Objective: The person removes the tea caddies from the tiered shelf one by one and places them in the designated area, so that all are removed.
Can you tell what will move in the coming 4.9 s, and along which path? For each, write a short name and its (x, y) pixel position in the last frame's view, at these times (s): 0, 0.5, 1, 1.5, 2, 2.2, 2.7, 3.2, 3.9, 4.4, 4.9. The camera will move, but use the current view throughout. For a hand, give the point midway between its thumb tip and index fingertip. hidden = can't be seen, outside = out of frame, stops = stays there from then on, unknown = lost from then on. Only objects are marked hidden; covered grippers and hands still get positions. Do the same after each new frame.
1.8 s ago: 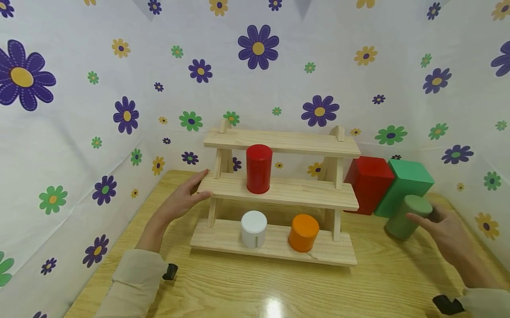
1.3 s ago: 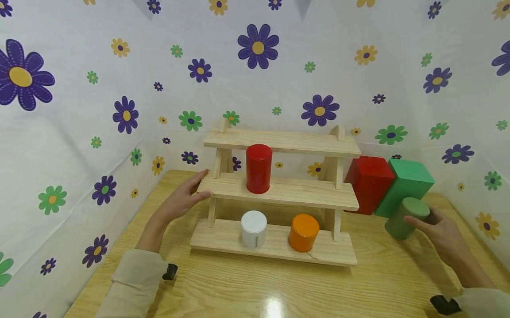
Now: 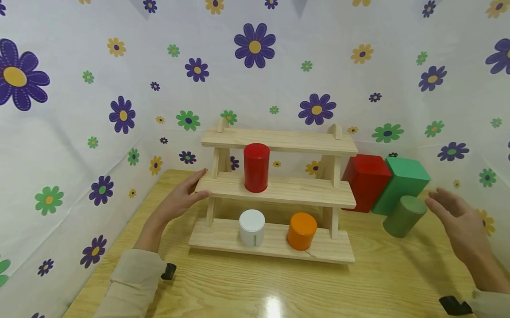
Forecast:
right hand: (427, 194) (412, 188) (381, 183) (351, 177) (329, 173) (321, 170) (297, 166) (283, 162) (264, 159) (258, 158) (258, 158)

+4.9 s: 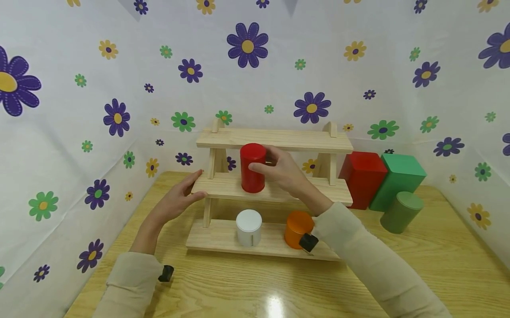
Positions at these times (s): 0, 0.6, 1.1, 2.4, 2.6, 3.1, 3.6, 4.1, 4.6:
red cylindrical tea caddy: (253, 168) (275, 167) (298, 166) (371, 178) (382, 178) (388, 187) (376, 200) (368, 207) (365, 211)
right hand: (254, 158) (276, 156) (300, 155) (378, 162) (388, 164) (390, 175) (380, 188) (372, 196) (368, 200)

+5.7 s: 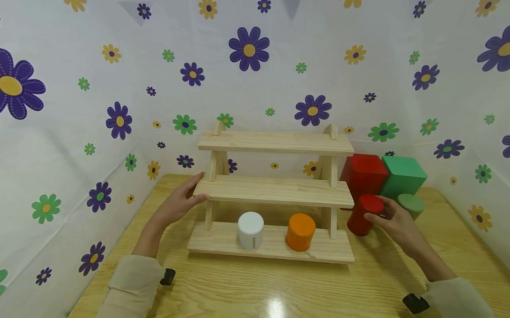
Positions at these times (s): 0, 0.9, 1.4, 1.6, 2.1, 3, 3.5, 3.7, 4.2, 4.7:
right hand: (367, 203) (370, 198) (372, 192) (364, 193) (341, 204) (306, 221) (298, 223) (297, 222) (298, 224) (301, 225)

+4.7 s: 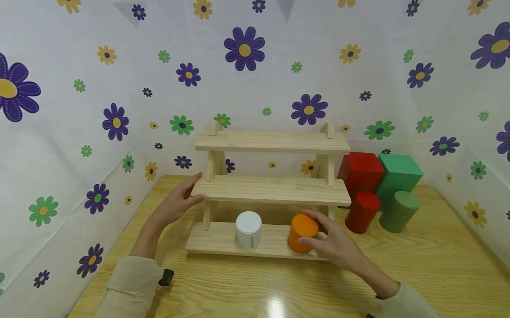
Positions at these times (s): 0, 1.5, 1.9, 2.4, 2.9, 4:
short orange tea caddy: (303, 233) (344, 227) (359, 226) (379, 224) (398, 225) (418, 238)
right hand: (299, 223) (341, 216) (357, 214) (379, 213) (398, 214) (417, 227)

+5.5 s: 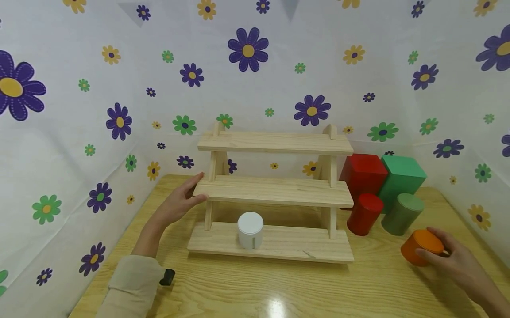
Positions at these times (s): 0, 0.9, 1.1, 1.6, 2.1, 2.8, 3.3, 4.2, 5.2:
right hand: (419, 233) (420, 219) (411, 218) (378, 219) (353, 218) (313, 218) (292, 219) (261, 222) (252, 222)

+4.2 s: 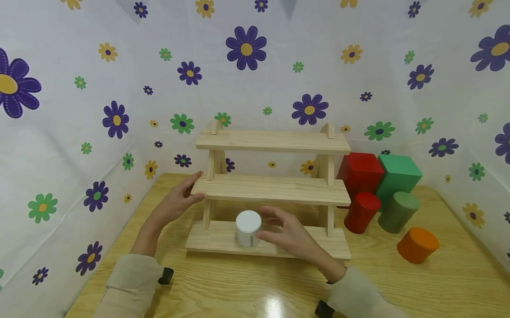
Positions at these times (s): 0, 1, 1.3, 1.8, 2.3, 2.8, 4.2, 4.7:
short white tea caddy: (248, 229) (248, 229) (253, 228) (271, 232) (288, 232) (310, 230) (372, 231) (381, 236)
right hand: (259, 220) (251, 221) (254, 221) (271, 225) (288, 223) (309, 221) (370, 222) (380, 226)

